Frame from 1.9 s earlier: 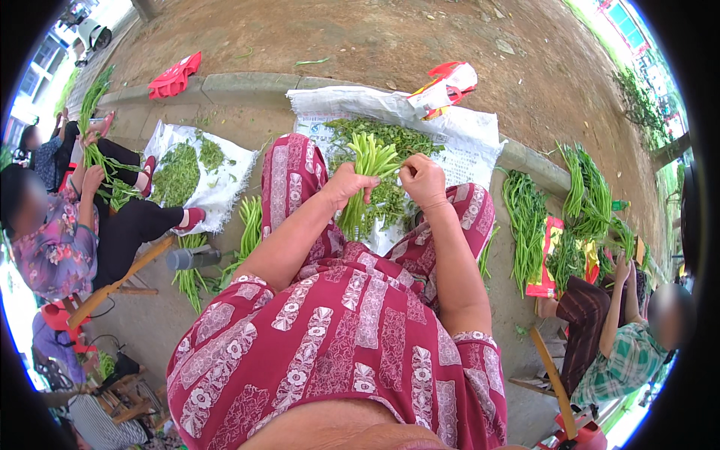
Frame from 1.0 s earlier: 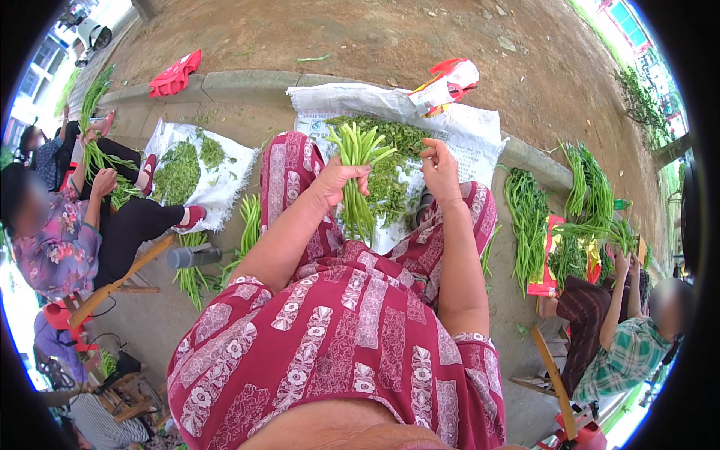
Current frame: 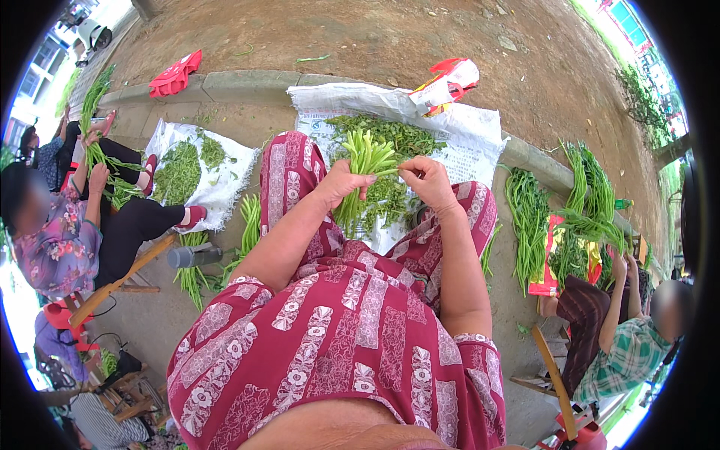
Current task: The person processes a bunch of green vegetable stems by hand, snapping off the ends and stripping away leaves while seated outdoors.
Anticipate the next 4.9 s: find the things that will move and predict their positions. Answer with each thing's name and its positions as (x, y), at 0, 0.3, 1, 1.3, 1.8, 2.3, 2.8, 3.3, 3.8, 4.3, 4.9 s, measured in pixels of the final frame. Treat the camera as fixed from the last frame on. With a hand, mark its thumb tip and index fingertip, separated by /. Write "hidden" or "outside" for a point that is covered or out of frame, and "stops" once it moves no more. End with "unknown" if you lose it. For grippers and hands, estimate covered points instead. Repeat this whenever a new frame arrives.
right hand: (403, 173)/(403, 170) (404, 174)/(403, 171) (426, 152)/(432, 160) (420, 159)/(419, 154) (402, 173)/(401, 170) (400, 175)/(403, 175) (442, 145)/(442, 152) (399, 168)/(398, 162) (400, 174)/(399, 172) (404, 173)/(404, 170) (433, 146)/(437, 153)

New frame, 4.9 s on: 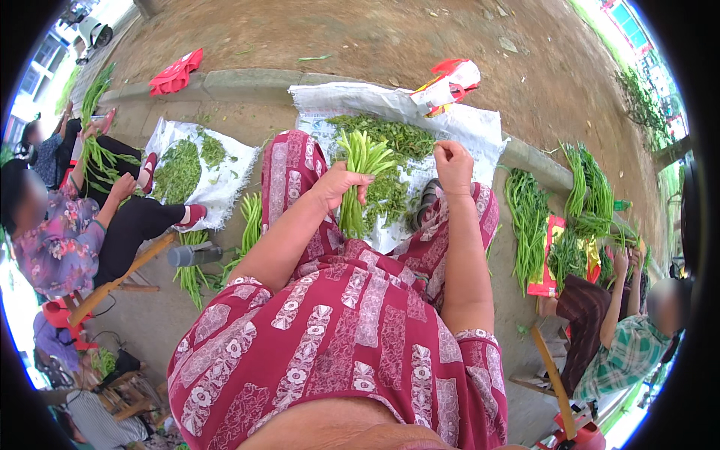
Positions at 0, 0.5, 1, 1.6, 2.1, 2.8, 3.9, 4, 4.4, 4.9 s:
left hand: (372, 179)/(370, 180) (376, 180)/(374, 176) (378, 185)/(377, 178) (383, 178)/(381, 176) (376, 173)/(373, 174) (378, 177)/(380, 178) (386, 177)/(385, 176) (386, 179)/(385, 176) (383, 176)/(381, 173) (381, 176)/(380, 172)
right hand: (434, 146)/(438, 154) (414, 165)/(409, 160) (402, 175)/(401, 174) (405, 167)/(405, 166) (441, 149)/(442, 150) (372, 168)/(381, 167) (397, 167)/(399, 160) (397, 168)/(399, 160) (403, 167)/(403, 163) (404, 168)/(403, 166)

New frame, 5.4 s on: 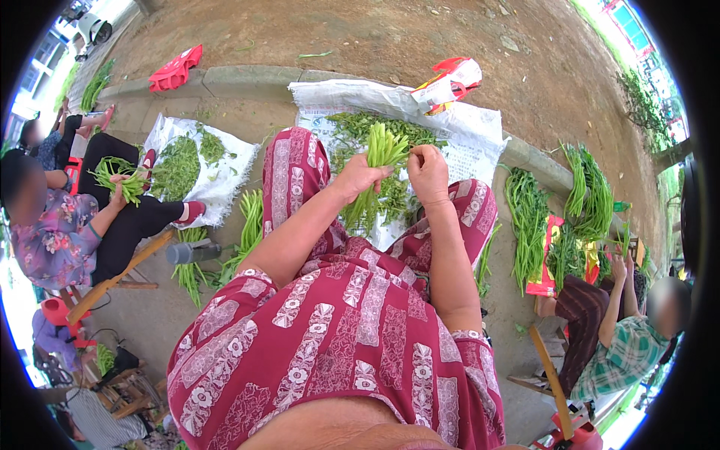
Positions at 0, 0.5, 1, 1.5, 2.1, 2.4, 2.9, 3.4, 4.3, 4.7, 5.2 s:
bunch of green vegetable stems: (372, 174) (360, 175) (364, 173) (368, 173) (368, 173) (370, 174) (359, 172) (362, 170) (377, 174) (385, 171) (395, 171)
left hand: (392, 171)/(391, 168) (377, 166)/(374, 168) (381, 168)/(379, 166) (384, 175)/(383, 170) (382, 173)/(380, 172) (386, 175)/(384, 174) (373, 159)/(371, 162) (371, 147)/(373, 151) (392, 150)/(395, 153) (408, 165)/(396, 142) (406, 176)/(388, 142)
right hand: (414, 156)/(415, 153) (488, 141)/(488, 136) (410, 154)/(411, 147) (403, 162)/(405, 153) (400, 169)/(401, 169) (403, 163)/(405, 164) (461, 135)/(458, 140) (405, 157)/(408, 154) (378, 165)/(375, 159) (387, 164)/(374, 162) (403, 156)/(395, 151)

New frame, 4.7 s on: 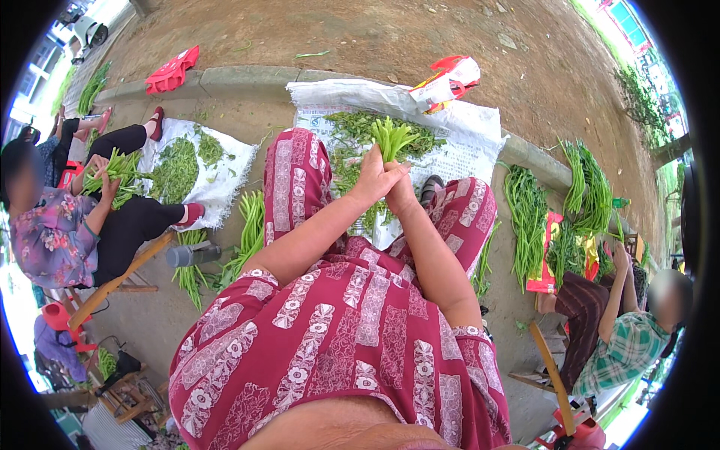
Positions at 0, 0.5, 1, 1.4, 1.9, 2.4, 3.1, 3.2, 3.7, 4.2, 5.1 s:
bunch of green vegetable stems: (384, 172) (394, 172) (395, 175) (402, 169) (401, 169) (399, 168) (410, 172) (406, 175) (406, 177) (406, 174) (419, 178)
left hand: (407, 166)/(394, 143) (405, 176)/(386, 143) (387, 166)/(385, 150) (373, 155)/(377, 142) (370, 162)/(371, 155) (367, 162)/(365, 163) (334, 131)/(340, 130) (344, 139)/(348, 137) (366, 151)/(369, 138) (368, 163)/(370, 160) (344, 141)/(349, 138)
right hand: (386, 165)/(373, 163) (402, 157)/(394, 151) (397, 153)/(396, 152) (391, 158)/(394, 156) (391, 165)/(401, 162) (393, 168)/(403, 164) (404, 159)/(402, 159) (406, 155)/(404, 155) (402, 160)/(401, 157) (395, 166)/(395, 165) (417, 158)/(416, 157)

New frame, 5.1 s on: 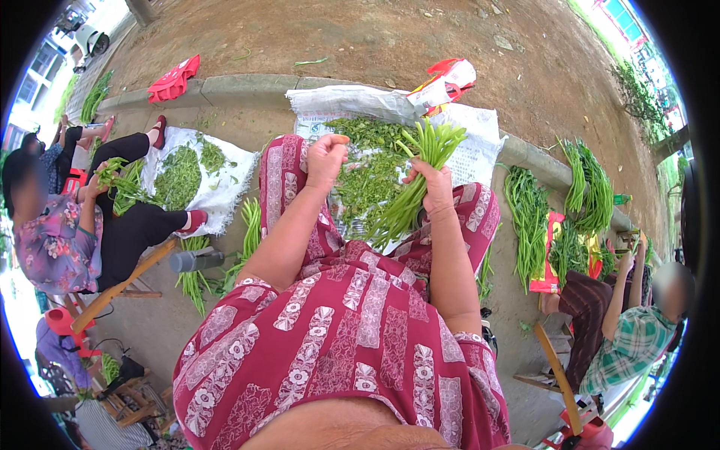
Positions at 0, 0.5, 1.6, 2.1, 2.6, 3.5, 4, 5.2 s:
bunch of green vegetable stems: (417, 181) (409, 184) (398, 176) (414, 181) (409, 181) (403, 182) (409, 184) (396, 186)
left hand: (342, 147)/(347, 142) (377, 169)/(381, 163) (370, 176)/(368, 173) (365, 169)/(371, 161) (376, 175)/(379, 168) (367, 166)/(366, 167) (378, 168)/(381, 165) (369, 157)/(371, 163)
right hand: (415, 161)/(414, 159) (399, 172)/(399, 170) (389, 179)/(391, 170) (405, 171)/(406, 170) (398, 177)/(398, 175) (392, 176)/(392, 175) (401, 170)/(400, 168) (385, 178)/(383, 173)

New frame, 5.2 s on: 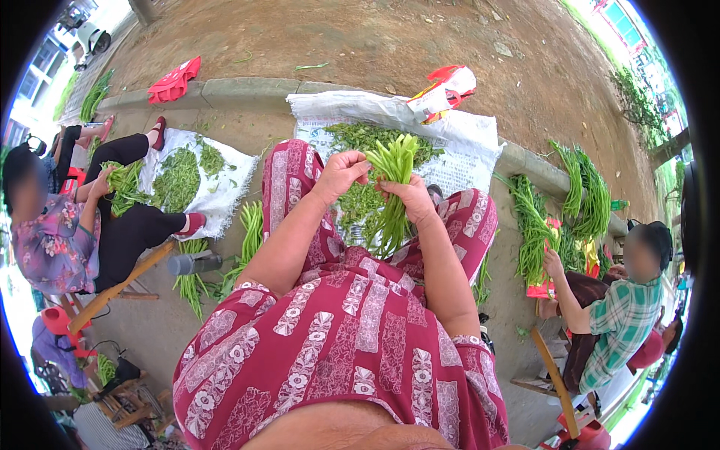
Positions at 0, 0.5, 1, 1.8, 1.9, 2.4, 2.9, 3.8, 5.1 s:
left hand: (368, 163)/(370, 168) (366, 173)/(362, 173) (364, 180)/(358, 180) (355, 160)/(355, 159) (361, 161)/(361, 155) (378, 171)/(381, 174) (375, 166)/(376, 171) (370, 162)/(375, 166) (368, 163)/(371, 167)
right hand: (383, 184)/(382, 179) (391, 186)/(391, 180) (390, 189)/(393, 181) (401, 174)/(402, 170) (399, 175)/(400, 170) (385, 182)/(385, 177) (381, 184)/(383, 179) (390, 172)/(387, 170) (382, 181)/(378, 175)

